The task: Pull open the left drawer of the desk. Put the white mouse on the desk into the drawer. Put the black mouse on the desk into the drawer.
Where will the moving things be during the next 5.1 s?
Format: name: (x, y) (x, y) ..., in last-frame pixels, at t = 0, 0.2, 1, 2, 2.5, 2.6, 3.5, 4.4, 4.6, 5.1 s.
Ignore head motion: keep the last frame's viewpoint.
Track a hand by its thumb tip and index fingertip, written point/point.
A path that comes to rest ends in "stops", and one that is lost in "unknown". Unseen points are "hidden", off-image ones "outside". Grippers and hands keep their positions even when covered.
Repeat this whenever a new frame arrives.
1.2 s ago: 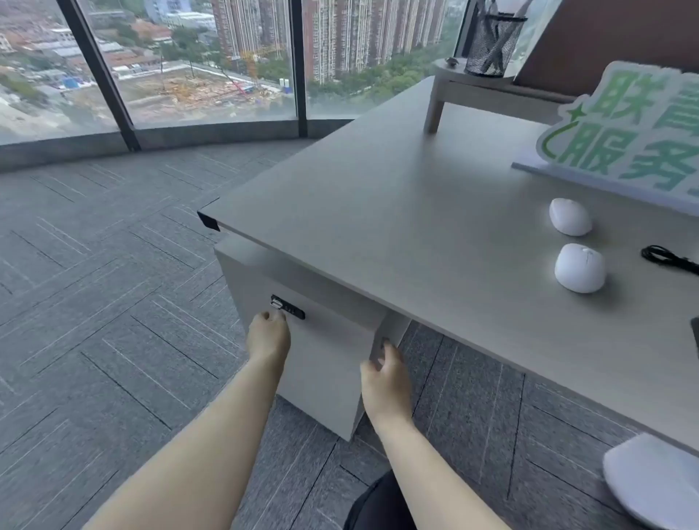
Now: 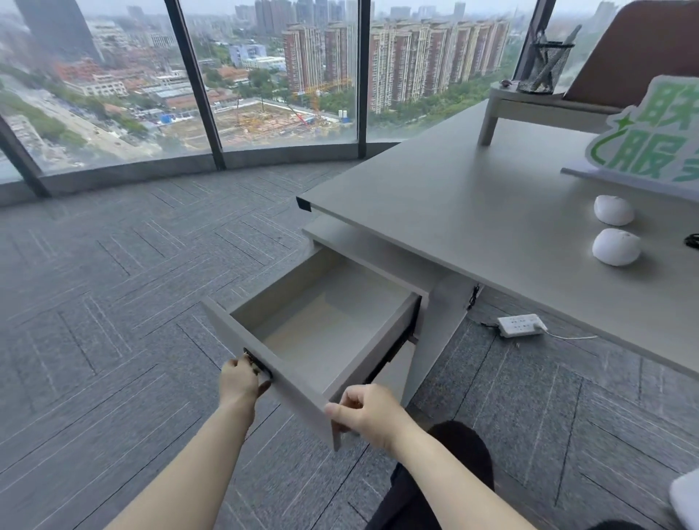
grey desk drawer: (317, 333) (305, 345) (290, 342) stops
white wireless mouse: (614, 210) (614, 210) (614, 210) (582, 211) (386, 238) (335, 272) hidden hidden hidden hidden
white wireless mouse: (616, 247) (616, 247) (614, 245) (623, 254) (453, 250) (403, 272) hidden hidden hidden hidden
black wired mouse: hidden hidden outside outside outside outside hidden outside outside (664, 153)
left hand: (247, 359)/(256, 360) (225, 377)/(234, 376) (519, 230)/(521, 227) (589, 217)/(586, 203) (397, 250)/(389, 228) (344, 280)/(340, 272) (315, 303)/(305, 292) outside outside (681, 172)/(659, 130)
right hand: (322, 407)/(342, 424) (297, 438)/(320, 450) (599, 250)/(611, 232) (631, 251)/(622, 248) (449, 257)/(448, 228) (400, 280)/(398, 253) (346, 318)/(345, 302) outside outside outside

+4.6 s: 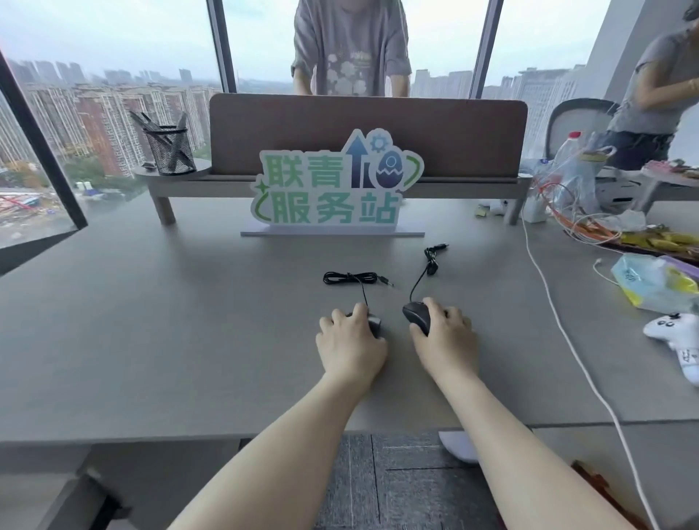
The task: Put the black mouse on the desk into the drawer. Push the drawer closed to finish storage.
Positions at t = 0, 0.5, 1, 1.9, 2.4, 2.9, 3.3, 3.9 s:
grey desk drawer: (44, 505) (44, 505) (44, 505) (44, 505) outside outside outside outside
black wired mouse: (364, 327) (149, 275) outside outside outside outside outside hidden
black wired mouse: (423, 318) (293, 263) outside outside outside outside outside hidden
left hand: (376, 333)/(364, 318) (177, 287)/(150, 247) outside outside outside outside outside outside
right hand: (414, 327)/(426, 305) (278, 276)/(296, 232) outside outside outside outside outside (38, 524)/(108, 462)

